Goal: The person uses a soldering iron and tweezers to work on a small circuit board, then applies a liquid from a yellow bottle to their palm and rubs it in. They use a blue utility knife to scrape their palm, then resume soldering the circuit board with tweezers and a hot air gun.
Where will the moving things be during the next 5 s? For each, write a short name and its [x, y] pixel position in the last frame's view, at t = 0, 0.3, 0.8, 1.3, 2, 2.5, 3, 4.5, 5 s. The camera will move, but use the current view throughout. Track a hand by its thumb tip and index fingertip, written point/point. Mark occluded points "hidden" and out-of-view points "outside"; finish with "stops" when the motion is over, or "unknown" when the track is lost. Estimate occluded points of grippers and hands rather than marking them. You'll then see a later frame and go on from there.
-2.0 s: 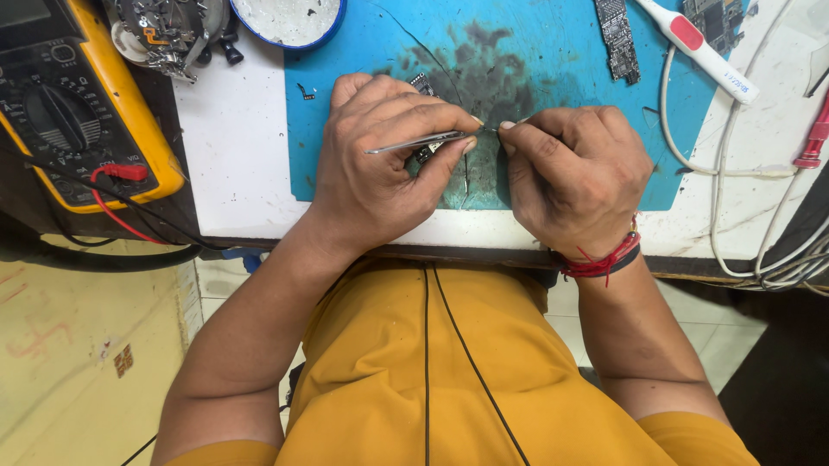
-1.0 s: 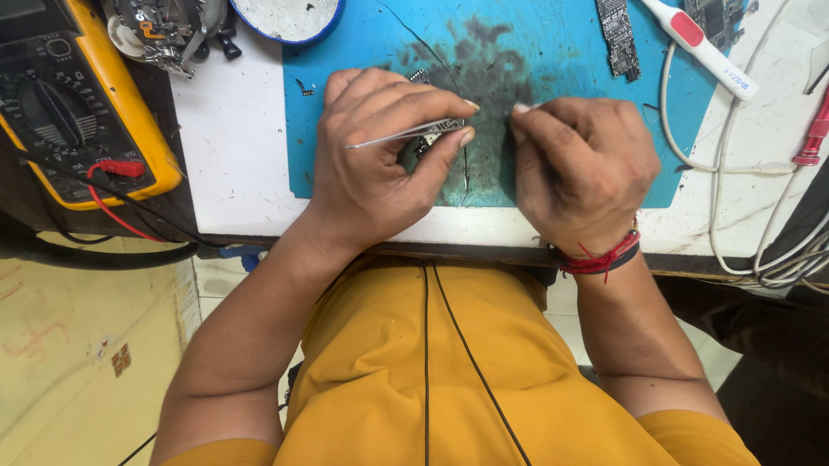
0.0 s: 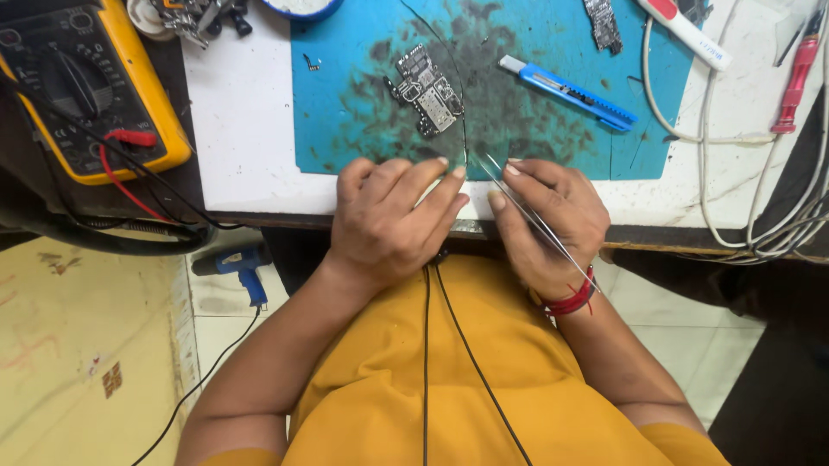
metal tweezers: [534, 220] [539, 228] [540, 227] [596, 219] [548, 190] [646, 186] outside outside outside
yellow squeeze bottle: hidden hidden hidden outside outside outside outside [696, 73] [673, 103]
tiny dark chip: hidden hidden hidden [480, 149] [486, 113] [491, 84] [367, 140] hidden hidden
left hand: [462, 199]/[457, 173] [464, 196]/[462, 171] [456, 199]/[454, 177] [323, 25]/outside outside outside [148, 69]/outside outside outside
right hand: [501, 194]/[509, 174] [495, 194]/[504, 181] [495, 193]/[501, 180] [508, 179]/[524, 158] [504, 168]/[493, 128] [606, 177]/[564, 125] outside [676, 73]/[633, 70] [640, 127]/[701, 76]

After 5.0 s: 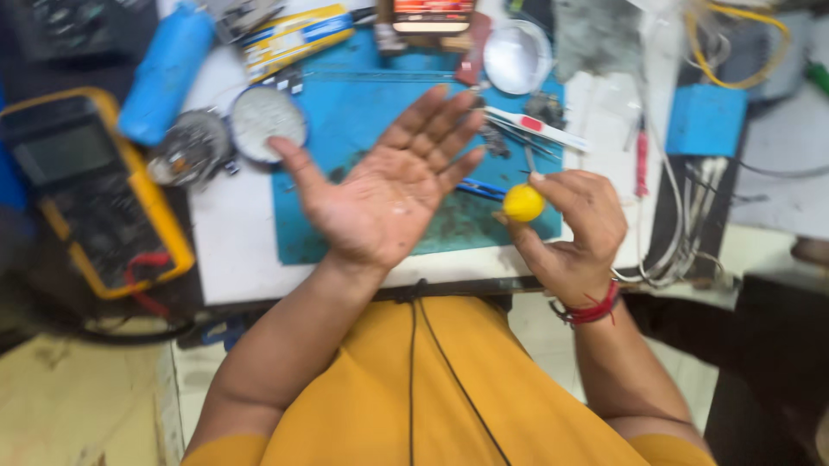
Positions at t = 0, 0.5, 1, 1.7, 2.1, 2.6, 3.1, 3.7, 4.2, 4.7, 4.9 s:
yellow squeeze bottle: [523, 202] [653, 160] stops
left hand: [267, 142]/[442, 103] [271, 143]/[445, 101] [265, 151]/[435, 90] [267, 167]/[402, 80] [247, 168]/[385, 71] [255, 173]/[389, 80] [249, 173]/[381, 77] [249, 172]/[384, 81] [255, 173]/[385, 82] [247, 180]/[377, 83] [244, 180]/[373, 82]
right hand: [525, 211]/[546, 180] [548, 203]/[599, 167] [381, 301]/[404, 203] [366, 328]/[394, 194] [365, 339]/[387, 201] [370, 333]/[391, 201] [363, 341]/[385, 201] [366, 340]/[385, 207] [366, 336]/[388, 204] [365, 335]/[384, 203] [365, 344]/[386, 207]

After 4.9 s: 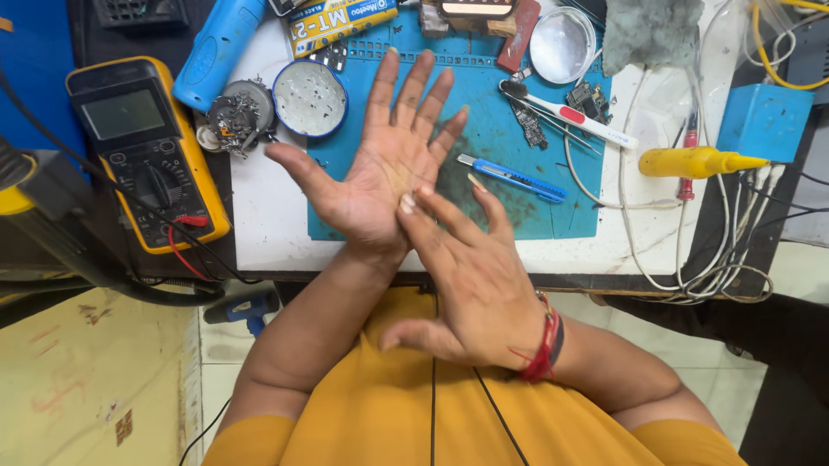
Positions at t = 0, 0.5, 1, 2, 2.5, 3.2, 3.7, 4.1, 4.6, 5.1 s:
yellow squeeze bottle: [694, 162] [694, 162] [694, 162] [694, 162] [694, 162] [694, 162] [694, 162] [694, 162] [694, 162] [666, 164]
left hand: [267, 153]/[403, 57] [270, 140]/[402, 49] [283, 137]/[459, 69] [289, 137]/[460, 66] [292, 144]/[459, 69] [295, 139]/[465, 74] [300, 140]/[470, 79] [296, 143]/[483, 82] [285, 139]/[460, 106] [379, 113]/[465, 94]
right hand: [379, 326]/[409, 189] [371, 316]/[402, 176] [427, 286]/[468, 155] [425, 292]/[436, 224] [451, 218]/[463, 203] [463, 225]/[462, 199] [423, 272]/[431, 235] [481, 276]/[505, 255] [672, 163]/[780, 158] [620, 164]/[666, 142]

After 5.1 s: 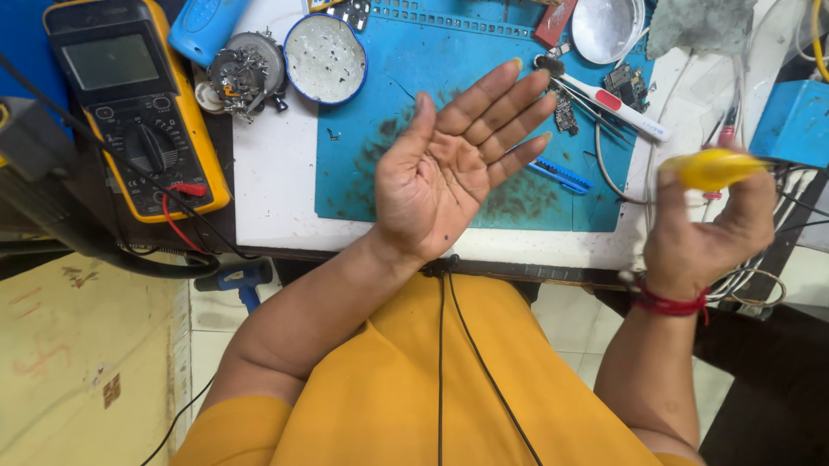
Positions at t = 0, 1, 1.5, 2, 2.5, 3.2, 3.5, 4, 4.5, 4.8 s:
yellow squeeze bottle: [712, 170] [593, 207] [701, 181] [733, 170] stops
left hand: [411, 91]/[510, 77] [441, 102]/[516, 74] [428, 101]/[502, 69] [450, 103]/[529, 73] [434, 105]/[522, 70] [314, 127]/[492, 62] [310, 128]/[487, 60] [302, 128]/[483, 50] [292, 119]/[478, 38] [286, 121]/[469, 33]
right hand: [662, 165]/[719, 146] [590, 203]/[588, 190] [655, 164]/[706, 151] [626, 213]/[774, 198] [429, 301]/[466, 194] [426, 310]/[450, 191] [427, 311]/[449, 190] [426, 309]/[445, 188] [428, 295]/[443, 184] [423, 289]/[437, 181]

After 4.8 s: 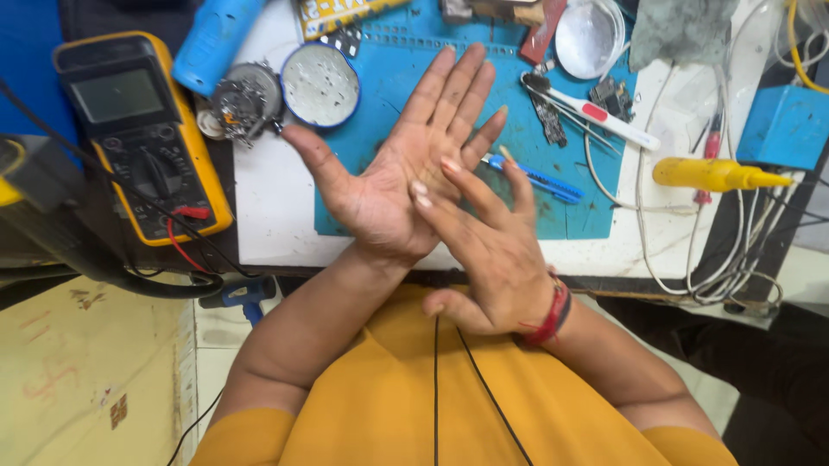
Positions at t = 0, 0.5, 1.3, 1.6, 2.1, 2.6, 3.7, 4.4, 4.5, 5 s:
left hand: [277, 137]/[449, 48] [280, 134]/[459, 48] [274, 137]/[474, 42] [275, 141]/[471, 47] [270, 137]/[472, 41] [283, 157]/[464, 62] [310, 150]/[473, 84] [315, 151]/[477, 88] [317, 151]/[478, 88] [306, 139]/[485, 71]
right hand: [415, 294]/[425, 189] [415, 293]/[427, 189] [465, 287]/[454, 202] [435, 296]/[440, 203] [469, 294]/[466, 215] [455, 212]/[479, 181] [450, 208]/[470, 173] [454, 211]/[474, 173] [454, 212]/[473, 177] [526, 191]/[554, 183]

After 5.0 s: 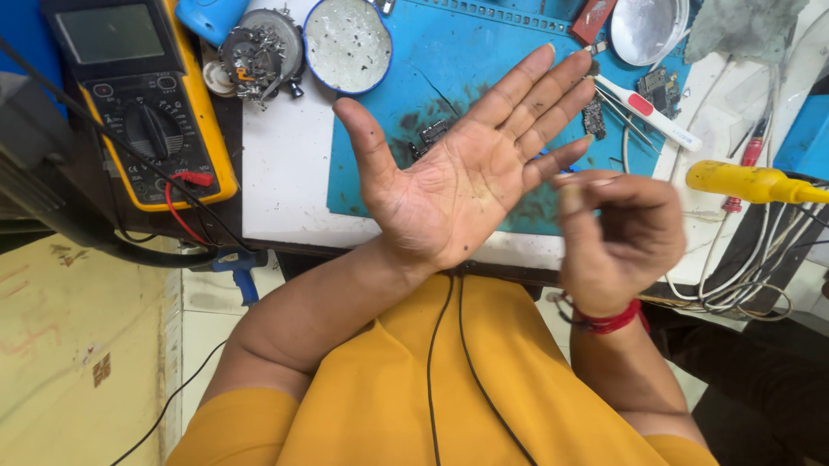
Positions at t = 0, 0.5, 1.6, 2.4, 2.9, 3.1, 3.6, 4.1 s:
blue utility knife: [560, 162] [579, 178] [559, 277] [565, 280] [567, 280] [566, 280] [560, 280] [542, 302]
left hand: [334, 112]/[548, 53] [322, 114]/[538, 46] [318, 119]/[545, 46] [333, 126]/[560, 61] [333, 125]/[558, 66] [333, 126]/[557, 64] [334, 125]/[559, 63] [337, 117]/[557, 70]
right hand: [570, 194]/[604, 189] [566, 167]/[574, 152] [510, 244]/[519, 213] [503, 233]/[511, 212] [507, 233]/[515, 212] [506, 233]/[512, 216] [498, 234]/[505, 216] [484, 253]/[482, 240]

